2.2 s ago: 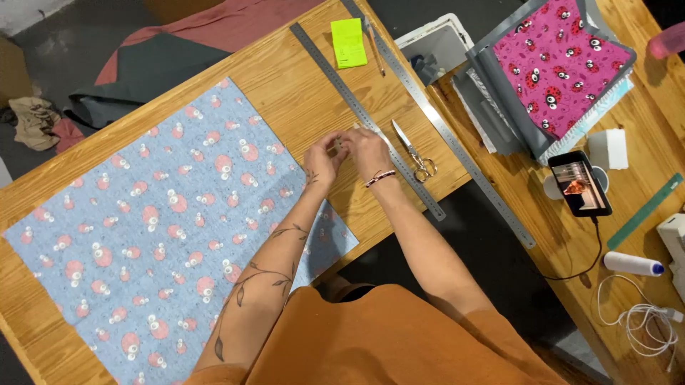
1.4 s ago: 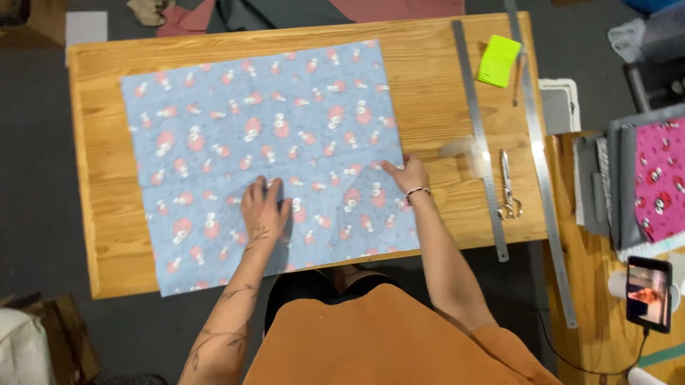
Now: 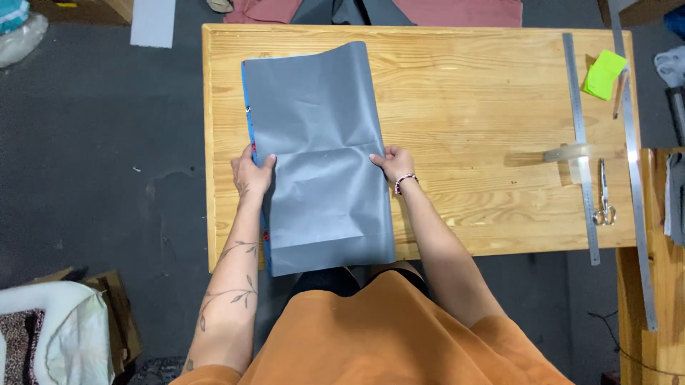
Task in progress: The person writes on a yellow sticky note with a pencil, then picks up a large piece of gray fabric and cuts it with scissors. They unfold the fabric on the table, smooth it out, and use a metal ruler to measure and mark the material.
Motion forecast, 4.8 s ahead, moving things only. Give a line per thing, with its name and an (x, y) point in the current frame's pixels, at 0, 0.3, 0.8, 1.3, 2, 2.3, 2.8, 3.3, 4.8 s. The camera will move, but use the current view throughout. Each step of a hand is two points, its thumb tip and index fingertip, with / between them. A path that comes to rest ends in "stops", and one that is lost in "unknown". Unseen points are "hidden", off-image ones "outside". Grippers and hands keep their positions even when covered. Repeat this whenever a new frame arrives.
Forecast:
blue ladybug-print fabric with gray backing: (318, 158) (323, 166) (399, 153) (680, 202) outside outside outside outside outside
left hand: (273, 157)/(253, 146) (284, 171)/(278, 171) (298, 132)/(292, 121) (629, 138)/(645, 72) outside outside outside outside (650, 248)/(645, 240)
right hand: (374, 157)/(382, 153) (372, 159)/(375, 162) (444, 190)/(453, 161) (580, 243)/(597, 214) outside outside outside outside outside

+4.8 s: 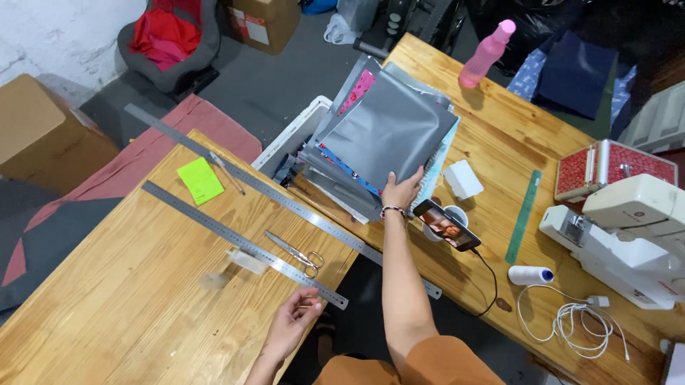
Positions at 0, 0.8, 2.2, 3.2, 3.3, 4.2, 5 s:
left hand: (320, 305)/(320, 293) (326, 314)/(326, 302) outside outside outside outside outside
right hand: (394, 174)/(422, 166) (390, 162)/(409, 140) outside outside outside outside outside

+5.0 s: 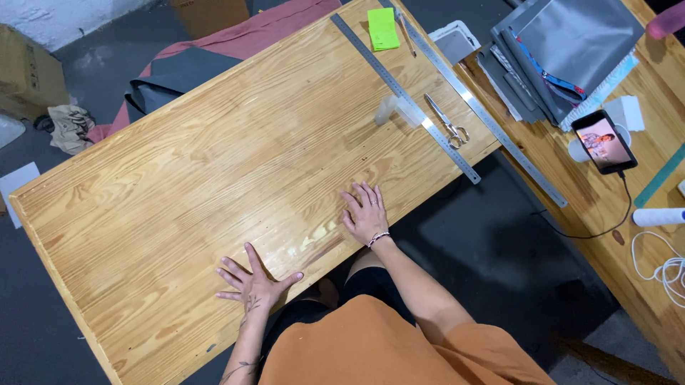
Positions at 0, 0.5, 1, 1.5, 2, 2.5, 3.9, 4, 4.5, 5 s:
neon yellow-green sticky note: (383, 29) (383, 29) (383, 29) (383, 29) (383, 29) (383, 29) (383, 29) (383, 29) (375, 36) (356, 58)
orange pen with clear cap: (407, 33) (407, 33) (407, 33) (407, 33) (407, 33) (407, 33) (407, 33) (407, 33) (406, 27) (408, 64)
clear plastic case with hinged lid: (399, 109) (399, 109) (399, 109) (399, 109) (399, 109) (403, 104) (455, 88) stops
right hand: (345, 212)/(340, 192) (345, 212)/(342, 192) (345, 212)/(342, 192) (346, 212)/(343, 192) (352, 200)/(347, 190) (404, 121)/(420, 96) (420, 37)/(417, 30) (414, 41)/(416, 22) (411, 46)/(414, 30) (384, 61)/(389, 59)

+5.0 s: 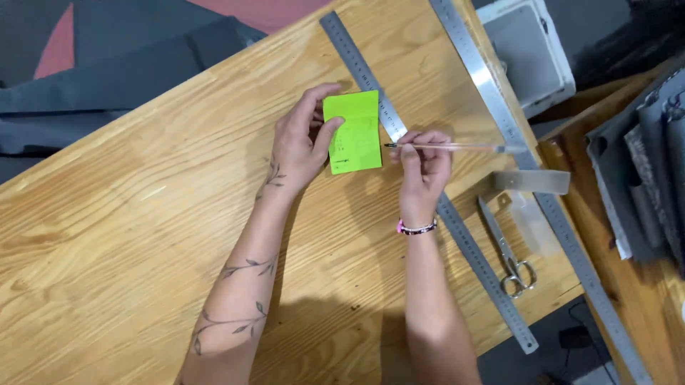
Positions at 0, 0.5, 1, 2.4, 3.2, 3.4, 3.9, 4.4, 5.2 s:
orange pen with clear cap: (454, 147) (444, 158) (443, 174) (431, 176) (404, 185) (404, 188) (430, 197) (427, 201) (392, 205)
left hand: (339, 117)/(338, 82) (344, 139)/(345, 108) (340, 147)/(338, 126) (342, 146)/(342, 124) (342, 153)/(341, 123) stops
right hand: (407, 144)/(419, 143) (391, 147)/(398, 150) (388, 150)/(398, 153) (380, 150)/(390, 155) (351, 172)/(349, 169) (352, 173)/(351, 170) (394, 154)/(400, 156) (387, 159)/(391, 162) (345, 175)/(347, 173)

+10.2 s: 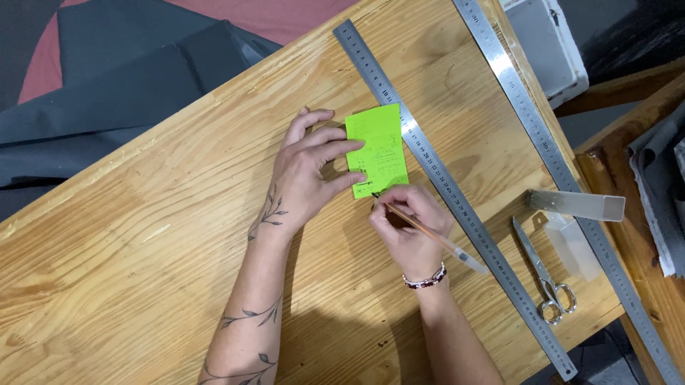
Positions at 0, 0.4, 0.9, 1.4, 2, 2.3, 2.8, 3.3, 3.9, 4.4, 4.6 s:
right hand: (379, 200)/(380, 202) (380, 200)/(382, 202) (384, 201)/(387, 200) (388, 199)/(391, 199) (388, 197)/(387, 197) (389, 196)/(392, 196) stops

